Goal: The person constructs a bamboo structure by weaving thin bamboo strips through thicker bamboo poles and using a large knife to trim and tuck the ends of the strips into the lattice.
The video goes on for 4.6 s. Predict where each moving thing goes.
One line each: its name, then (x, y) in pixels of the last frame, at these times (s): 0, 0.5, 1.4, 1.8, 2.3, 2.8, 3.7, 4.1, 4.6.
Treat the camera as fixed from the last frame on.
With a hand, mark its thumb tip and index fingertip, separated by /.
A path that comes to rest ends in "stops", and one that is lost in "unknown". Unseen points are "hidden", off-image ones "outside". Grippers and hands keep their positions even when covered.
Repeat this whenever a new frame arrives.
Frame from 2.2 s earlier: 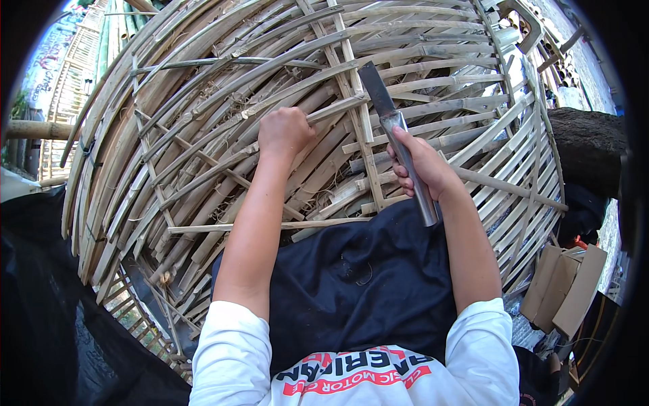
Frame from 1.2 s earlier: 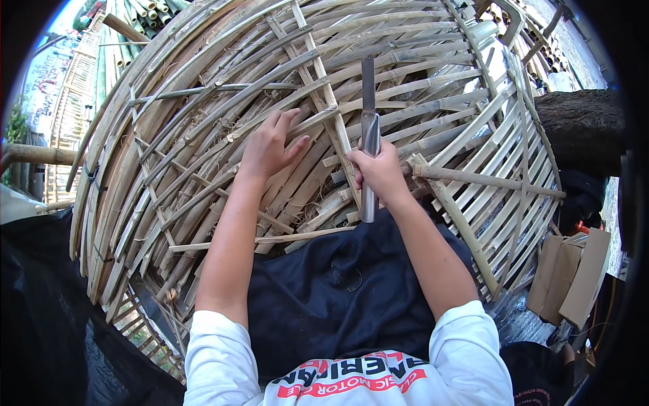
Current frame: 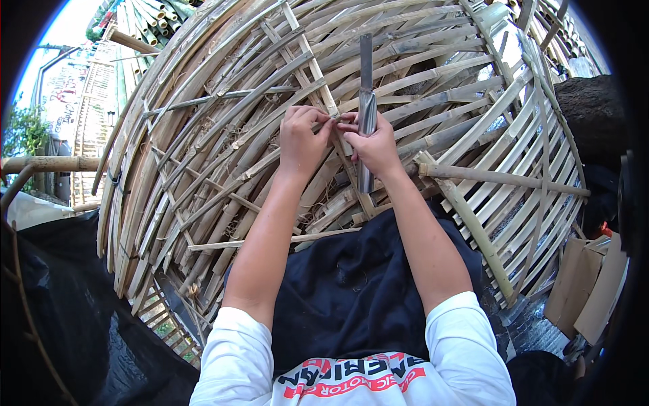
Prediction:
large knife with metal handle: (367, 110) (368, 111) (461, 304) (534, 303) (527, 297) (517, 320) (498, 323) (416, 311) (408, 299)
left hand: (328, 121)/(324, 118) (300, 117)/(298, 129) (399, 331)/(396, 323) (391, 315)/(389, 312) (386, 305)/(384, 303) (386, 304)/(383, 302) (410, 347)/(409, 337) (412, 357)/(399, 354) (418, 333)/(409, 329)
right hand: (347, 131)/(347, 116) (346, 129)/(351, 118) (418, 332)/(436, 319) (525, 311)/(530, 308) (514, 305)/(520, 303) (503, 323)/(509, 321) (478, 328)/(483, 323) (480, 327)/(480, 320) (485, 303)/(487, 300)

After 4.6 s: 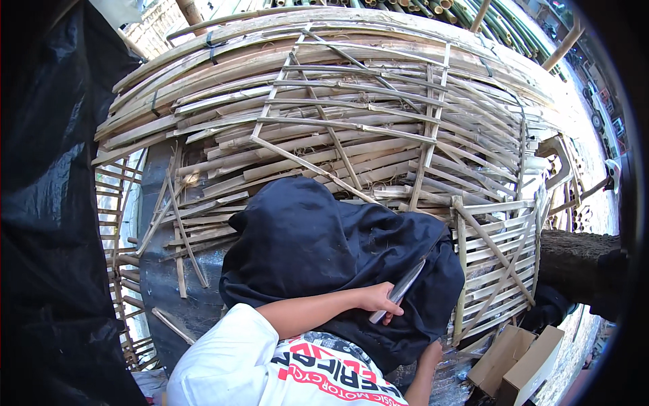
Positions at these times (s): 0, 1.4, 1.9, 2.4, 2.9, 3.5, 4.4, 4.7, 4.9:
large knife with metal handle: (408, 280) (407, 276) (406, 280) (403, 273) (402, 278) (401, 277) (421, 311) (404, 319) (414, 319)
left hand: (402, 314)/(393, 309) (402, 311)/(392, 308) (401, 313)/(392, 310) (396, 313)/(387, 310) (395, 313)/(387, 310) (396, 312)/(387, 309) (397, 338)/(379, 325) (389, 325)/(383, 308) (396, 317)/(395, 306)
right hand: (427, 342)/(429, 342) (426, 339)/(434, 336) (469, 327)/(483, 329) (488, 272)/(512, 255) (448, 346)/(459, 339) (420, 348)/(427, 344) (406, 319)/(434, 313) (413, 305)/(443, 295) (402, 299)/(434, 283)

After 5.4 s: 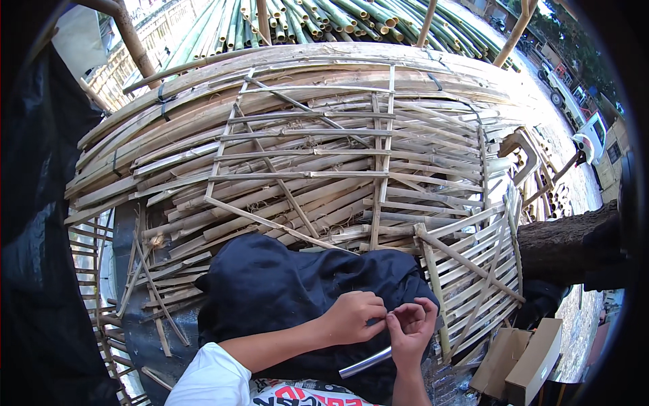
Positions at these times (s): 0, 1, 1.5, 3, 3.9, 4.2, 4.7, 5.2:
large knife with metal handle: (383, 354) (383, 354) (383, 354) (383, 354) (383, 354) (383, 354) (400, 349) (426, 338)
left hand: (383, 323)/(380, 317) (346, 207)/(344, 179) (345, 207)/(344, 176) (372, 189)/(373, 177) (387, 179)/(381, 178) (380, 176)/(374, 176) stops
right hand: (388, 316)/(416, 298) (390, 176)/(390, 173) (390, 177)/(391, 172) (389, 182)/(388, 174) (422, 169)/(424, 151) (434, 305)/(440, 299) (361, 359)/(363, 373) (392, 365)/(392, 361)

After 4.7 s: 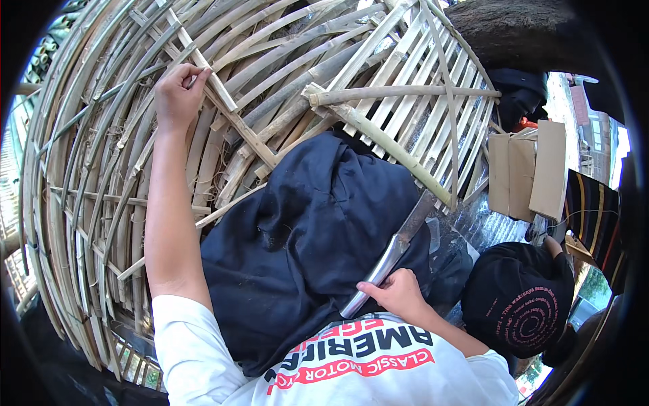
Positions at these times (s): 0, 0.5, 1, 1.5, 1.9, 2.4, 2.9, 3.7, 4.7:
large knife with metal handle: (392, 254) (421, 235) (270, 80) (254, 106) (256, 96) (256, 104) stops
right hand: (361, 288)/(375, 291) (396, 283)/(394, 276) (263, 107)/(265, 114) (248, 125)/(254, 127) (246, 119)/(255, 122) (250, 123)/(257, 124) stops

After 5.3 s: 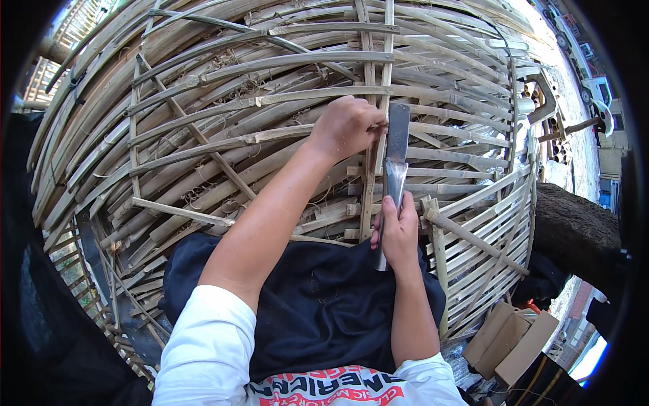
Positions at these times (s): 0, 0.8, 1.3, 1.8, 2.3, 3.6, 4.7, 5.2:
left hand: (383, 131)/(378, 125) (384, 131)/(378, 128) (383, 131)/(376, 130) (382, 131)/(377, 129) (366, 134)/(379, 125) (364, 135)/(385, 125) stops

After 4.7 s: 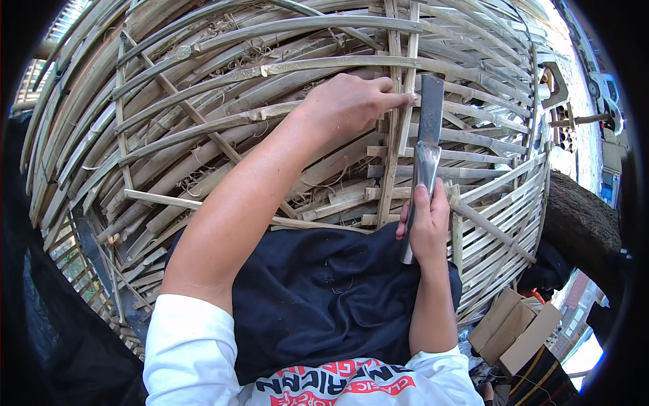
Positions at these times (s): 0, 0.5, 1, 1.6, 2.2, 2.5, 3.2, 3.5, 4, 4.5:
large knife with metal handle: (427, 162) (430, 160) (428, 159) (446, 166) (452, 164) (438, 164) (437, 159) (436, 161) (429, 163) (429, 162)
right hand: (419, 183)/(412, 188) (424, 179)/(414, 187) (425, 177)/(417, 185) (434, 198)/(439, 180) (439, 192)/(441, 176) (420, 193)/(432, 177) (421, 194)/(440, 175) (418, 197)/(437, 177) stops

